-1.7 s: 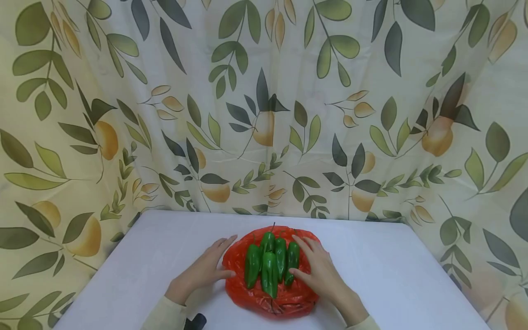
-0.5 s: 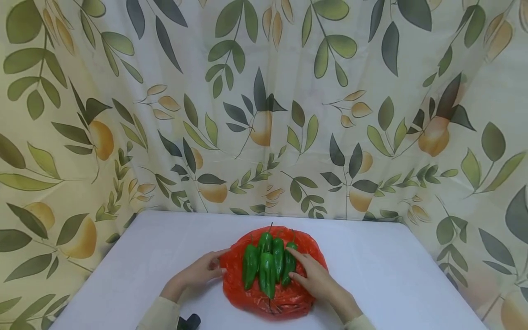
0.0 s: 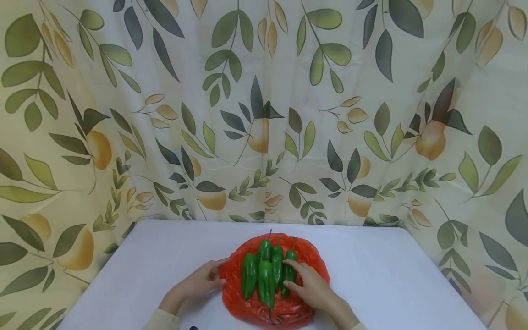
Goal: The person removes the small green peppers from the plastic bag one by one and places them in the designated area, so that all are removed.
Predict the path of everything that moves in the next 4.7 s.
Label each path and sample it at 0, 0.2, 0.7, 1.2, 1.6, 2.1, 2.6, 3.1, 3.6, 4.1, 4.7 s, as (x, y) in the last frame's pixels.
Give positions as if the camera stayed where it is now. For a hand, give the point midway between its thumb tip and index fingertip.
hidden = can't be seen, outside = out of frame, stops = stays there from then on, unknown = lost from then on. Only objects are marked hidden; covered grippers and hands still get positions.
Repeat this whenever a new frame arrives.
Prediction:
green pepper: (290, 271) (291, 271) (297, 271) (302, 266) (311, 258) (322, 256) (333, 259) (337, 272) (337, 278) (339, 279) (341, 276)
right hand: (291, 271) (293, 272) (300, 271) (307, 259) (316, 251) (329, 251) (338, 253) (339, 263) (340, 268) (342, 266) (345, 257)

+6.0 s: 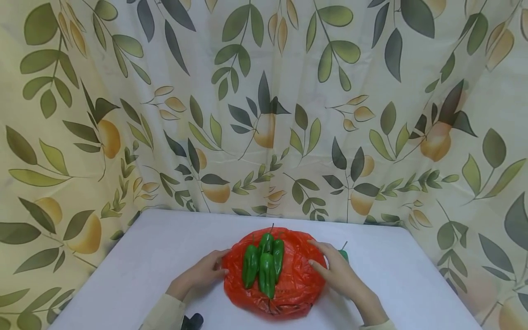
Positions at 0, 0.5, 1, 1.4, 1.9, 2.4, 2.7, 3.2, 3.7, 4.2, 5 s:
green pepper: (266, 275) (266, 275) (266, 275) (266, 275) (266, 274) (268, 274) (273, 269) (281, 261) (288, 255) (299, 251) (332, 246)
right hand: (318, 251) (297, 260) (282, 272) (276, 285) (274, 290) (276, 290) (279, 282) (289, 269) (294, 261) (305, 256) (335, 254)

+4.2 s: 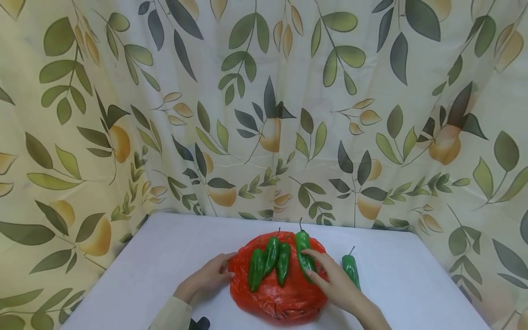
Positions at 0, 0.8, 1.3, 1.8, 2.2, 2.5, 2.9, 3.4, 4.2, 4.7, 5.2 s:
green pepper: (305, 255) (340, 249) (353, 250) (357, 253) (361, 258) (364, 261) (368, 263) (371, 272) (373, 280) stops
right hand: (311, 261) (342, 259) (355, 258) (359, 263) (364, 268) (366, 268) (372, 270) (373, 275) (375, 279) (377, 278) (379, 272)

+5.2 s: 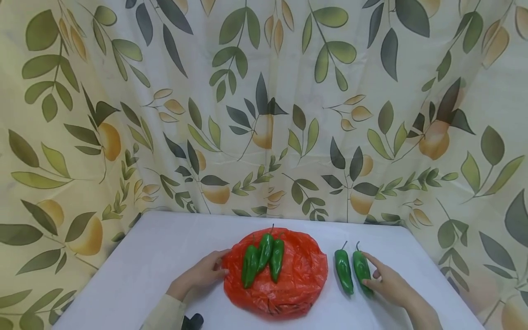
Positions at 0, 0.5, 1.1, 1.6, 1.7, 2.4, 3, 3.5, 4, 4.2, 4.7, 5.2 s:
green pepper: (276, 259) (276, 259) (276, 259) (276, 259) (276, 259) (276, 259) (276, 259) (276, 258) (278, 258) (281, 256) (284, 250) (288, 244)
right hand: (370, 266) (367, 258) (340, 253) (315, 248) (311, 247) (291, 250) (282, 263) (280, 265) (281, 265) (285, 262) (294, 256) (297, 242)

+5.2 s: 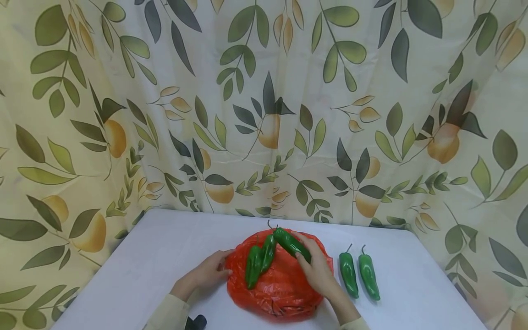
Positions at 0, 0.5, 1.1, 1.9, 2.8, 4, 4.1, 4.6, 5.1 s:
green pepper: (292, 246) (296, 241) (301, 238) (303, 238) (308, 235) (325, 250) (328, 249) (339, 247) (353, 246)
right hand: (302, 244) (305, 239) (307, 235) (306, 235) (311, 229) (330, 242) (333, 242) (346, 240) (360, 240)

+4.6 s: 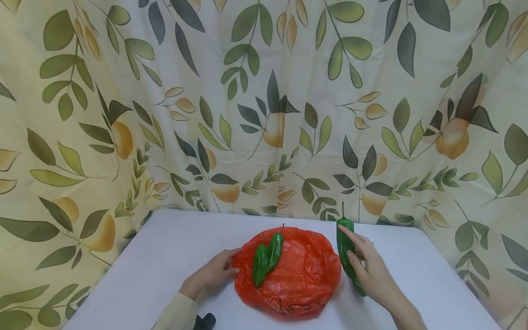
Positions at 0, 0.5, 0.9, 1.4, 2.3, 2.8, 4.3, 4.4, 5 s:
green pepper: (346, 246) (360, 244) (380, 248) (389, 253) (396, 266) (396, 274) (397, 277) (397, 277) hidden
right hand: (353, 239) (367, 238) (385, 240) (393, 244) (400, 254) (401, 260) (403, 253) (400, 250) (373, 248)

